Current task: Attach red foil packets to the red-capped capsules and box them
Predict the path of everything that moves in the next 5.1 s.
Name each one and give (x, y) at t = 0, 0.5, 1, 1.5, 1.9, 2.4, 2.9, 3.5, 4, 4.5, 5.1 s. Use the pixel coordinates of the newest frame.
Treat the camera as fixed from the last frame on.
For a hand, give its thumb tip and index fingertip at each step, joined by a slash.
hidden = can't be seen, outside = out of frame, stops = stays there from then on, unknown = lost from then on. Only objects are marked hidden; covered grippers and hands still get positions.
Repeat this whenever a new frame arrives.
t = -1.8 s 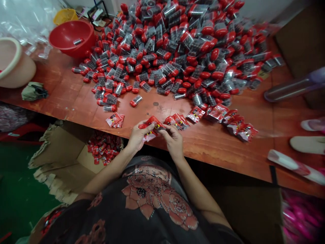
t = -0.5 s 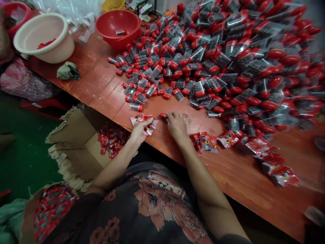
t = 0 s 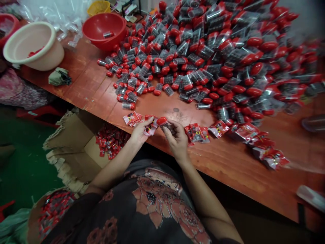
red-capped clear capsule: (166, 124) (168, 131) (169, 130) (172, 131) (173, 134) (173, 134) (177, 135) (176, 132) (178, 135) (175, 137) (177, 139)
red foil packet: (150, 125) (153, 124) (154, 123) (158, 121) (159, 122) (157, 124) (161, 121) (160, 120) (161, 121) (158, 122) (159, 125)
small stack of red foil packets: (148, 129) (150, 130) (150, 127) (152, 127) (153, 128) (155, 128) (157, 129) (152, 127) (152, 127) (152, 128) (153, 130)
left hand: (154, 118)/(152, 117) (157, 118)/(154, 118) (165, 126)/(159, 113) (167, 128)/(163, 125) (168, 130)/(165, 122) (169, 129)/(164, 117) (173, 131)/(168, 120) (165, 123)/(161, 119) (169, 129)/(163, 123) (167, 129)/(162, 122) (171, 132)/(164, 115)
right hand: (165, 129)/(167, 120) (166, 134)/(165, 126) (170, 135)/(168, 127) (170, 136)/(172, 130) (169, 136)/(171, 130) (169, 138)/(168, 132) (171, 136)/(174, 130) (172, 138)/(174, 130) (171, 139)/(174, 132) (169, 141)/(173, 133) (169, 142)/(172, 134)

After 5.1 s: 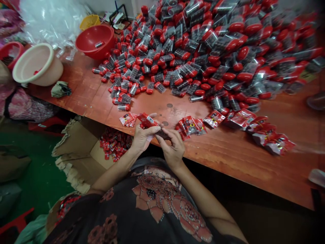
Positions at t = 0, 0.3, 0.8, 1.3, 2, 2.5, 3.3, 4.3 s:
red-capped clear capsule: (161, 132) (161, 131) (160, 130) (161, 129) (160, 132) (161, 133) (162, 133) (169, 136)
red foil packet: (148, 121) (148, 120) (150, 117) (152, 118) (153, 119) (157, 119) (159, 121) (164, 130)
small stack of red foil packets: (143, 127) (144, 128) (146, 129) (145, 125) (146, 126) (150, 129) (151, 134) (147, 129)
left hand: (159, 127)/(153, 112) (158, 126)/(154, 122) (161, 129)/(156, 124) (156, 123)/(153, 121) (160, 127)/(156, 124) (164, 128)/(161, 127) (163, 130)/(163, 134) (155, 123)/(156, 122)
right hand: (160, 137)/(161, 129) (162, 134)/(163, 126) (159, 135)/(161, 123) (167, 130)/(161, 125) (167, 132)/(165, 125) (168, 132)/(166, 123) (166, 132)/(164, 125) (170, 136)/(172, 135)

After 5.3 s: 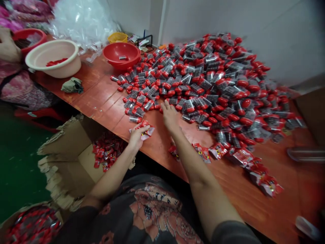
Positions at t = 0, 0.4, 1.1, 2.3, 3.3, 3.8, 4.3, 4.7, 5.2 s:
red-capped clear capsule: (164, 108) (155, 128) (176, 144) (181, 150) (182, 152) (187, 154) (188, 155) (188, 156) (184, 156)
red foil packet: (146, 129) (146, 132) (158, 140) (166, 140) (166, 139) (173, 138) (172, 140) (172, 140) (176, 140)
small stack of red foil packets: (145, 134) (144, 137) (155, 145) (159, 140) (160, 142) (164, 143) (164, 142) (164, 143) (167, 149)
left hand: (150, 126)/(147, 122) (148, 127)/(145, 126) (161, 134)/(159, 132) (170, 137)/(165, 134) (180, 151)/(171, 131) (179, 149)/(172, 140) (181, 148)/(174, 142) (182, 149)/(176, 143) (181, 151)/(176, 150)
right hand: (165, 111)/(160, 106) (158, 128)/(157, 127) (173, 146)/(172, 138) (177, 150)/(174, 143) (176, 154)/(177, 149) (179, 154)/(181, 149) (179, 155)/(183, 149) (180, 155)/(181, 149) (182, 155)/(182, 149)

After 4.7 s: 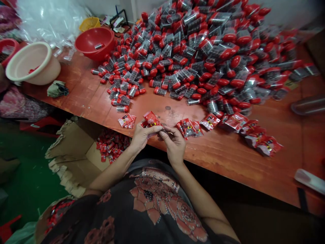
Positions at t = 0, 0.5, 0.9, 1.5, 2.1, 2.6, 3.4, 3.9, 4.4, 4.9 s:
red-capped clear capsule: (161, 131) (160, 132) (161, 132) (163, 130) (163, 131) (159, 129) (169, 134) hidden hidden hidden
red-capped clear capsule: (160, 91) (160, 91) (160, 91) (160, 91) (160, 91) (160, 91) (160, 91) (160, 91) (157, 91) (149, 116)
red foil packet: (152, 120) (157, 119) (158, 118) (159, 118) (160, 120) (152, 120) (166, 131) (169, 125) stops
red foil packet: hidden hidden hidden hidden hidden hidden hidden (146, 125) (135, 118) (135, 119)
small stack of red foil packets: (145, 125) (149, 130) (147, 127) (148, 127) (150, 128) (143, 124) (149, 132) (146, 132) (134, 123) (134, 126)
left hand: (161, 126)/(158, 122) (162, 128)/(160, 129) (159, 126)/(156, 124) (160, 127)/(157, 127) (162, 129)/(157, 123) (158, 124)/(153, 122) (155, 132)/(154, 123) (152, 124)/(150, 119) (137, 112)/(134, 112) (135, 114)/(132, 113)
right hand: (162, 133)/(164, 127) (165, 132)/(166, 127) (165, 132)/(167, 128) (167, 132)/(170, 125) (167, 131)/(168, 126) (160, 135)/(163, 126) (175, 135)/(177, 131) (155, 128)/(154, 119) (162, 95)/(160, 89) (151, 120)/(149, 112)

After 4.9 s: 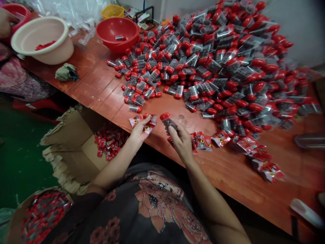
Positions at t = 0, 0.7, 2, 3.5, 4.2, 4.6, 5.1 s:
red-capped clear capsule: (168, 122) (174, 131) (178, 135) (182, 140) stops
red foil packet: (149, 122) (158, 126) (166, 123) (175, 124) stops
small stack of red foil packets: (147, 128) (156, 132) (159, 127) (167, 134) (163, 131) stops
left hand: (151, 116)/(148, 115) (162, 120)/(159, 119) (175, 127)/(165, 116) (183, 135)/(175, 130) (176, 126)/(173, 129) (176, 127)/(170, 130) (177, 130)/(169, 128)
right hand: (170, 127)/(168, 118) (176, 138)/(176, 126) (180, 142)/(180, 130) (182, 143)/(184, 138) stops

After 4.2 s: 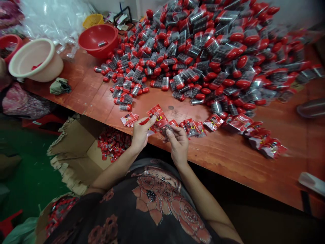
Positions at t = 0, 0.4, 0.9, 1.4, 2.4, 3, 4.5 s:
red foil packet: (157, 117) (157, 117) (157, 116) (153, 120) (152, 121) (155, 120) (156, 127)
small stack of red foil packets: (145, 123) (145, 123) (145, 124) (144, 127) (146, 131) stops
left hand: (156, 117)/(155, 120) (156, 117)/(153, 122) (157, 120)/(152, 121) (159, 129)/(154, 123) (155, 128)/(159, 124) (161, 128)/(157, 128) (162, 130)/(158, 131)
right hand: (168, 131)/(170, 127) (168, 132)/(169, 127) (167, 131)/(168, 127) (163, 135)/(165, 130) (166, 134)/(163, 131) (165, 134)/(161, 130) (163, 136)/(164, 128)

